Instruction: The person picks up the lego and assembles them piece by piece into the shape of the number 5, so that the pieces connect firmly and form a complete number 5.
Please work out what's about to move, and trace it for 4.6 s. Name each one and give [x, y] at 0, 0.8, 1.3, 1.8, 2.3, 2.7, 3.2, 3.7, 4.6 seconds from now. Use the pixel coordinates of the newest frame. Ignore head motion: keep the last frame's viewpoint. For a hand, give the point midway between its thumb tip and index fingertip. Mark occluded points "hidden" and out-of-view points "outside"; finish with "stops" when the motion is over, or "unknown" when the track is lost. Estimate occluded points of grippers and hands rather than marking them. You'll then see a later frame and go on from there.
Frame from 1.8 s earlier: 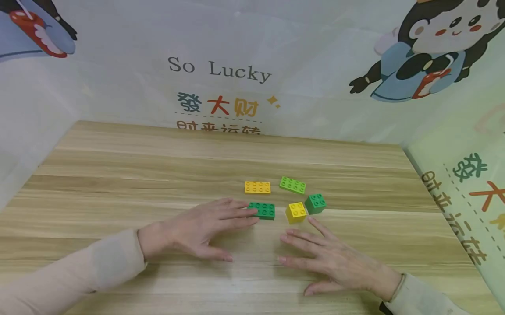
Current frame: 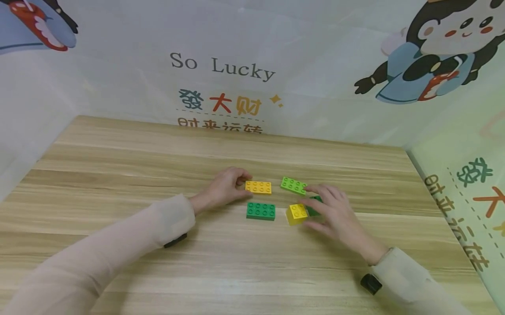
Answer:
yellow square brick: [297, 214] [293, 199] [273, 178] [269, 179] [268, 180] stops
right hand: [291, 209] [287, 197] [268, 175] [263, 175] [262, 176] [260, 176] stops

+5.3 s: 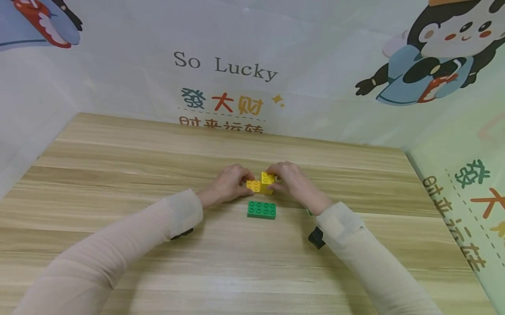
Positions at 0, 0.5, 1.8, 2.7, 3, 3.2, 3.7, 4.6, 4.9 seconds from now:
long dark green brick: [261, 210] [261, 210] [261, 210] [261, 210] [261, 210] [261, 210] [262, 210] [260, 207] [252, 187]
left hand: [248, 185] [248, 185] [248, 185] [248, 184] [249, 184] [248, 181] [260, 202] [259, 205] [254, 187]

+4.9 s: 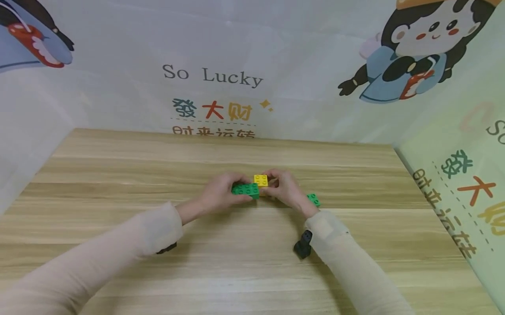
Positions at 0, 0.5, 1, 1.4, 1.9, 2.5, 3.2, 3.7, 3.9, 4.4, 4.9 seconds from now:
long dark green brick: [245, 190] [250, 172] [252, 174] [254, 174] stops
left hand: [247, 190] [250, 172] [252, 173] stops

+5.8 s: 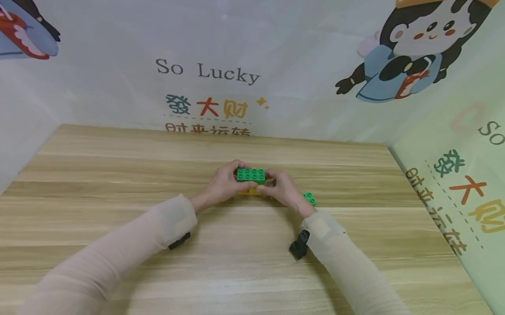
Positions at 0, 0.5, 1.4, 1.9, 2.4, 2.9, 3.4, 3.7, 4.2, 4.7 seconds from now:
green square brick: [309, 199] [309, 199] [309, 199] [306, 202] [300, 192] [266, 165] [248, 166] [247, 167] stops
right hand: [250, 182] [250, 183] [298, 186] [296, 197] [291, 189] [261, 164] [244, 165] [243, 166] [240, 167] [237, 167]

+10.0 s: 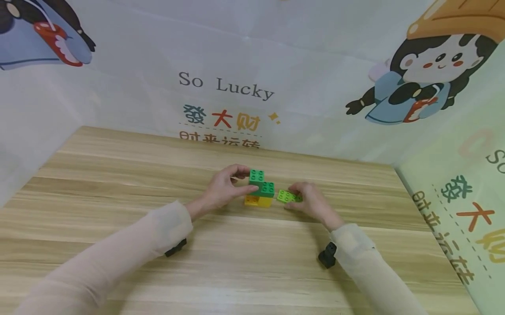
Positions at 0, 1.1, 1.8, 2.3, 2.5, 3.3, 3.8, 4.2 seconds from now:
lime green flat brick: [290, 197] [281, 171] [269, 175] stops
right hand: [278, 196] [271, 171] [260, 174] [259, 174] stops

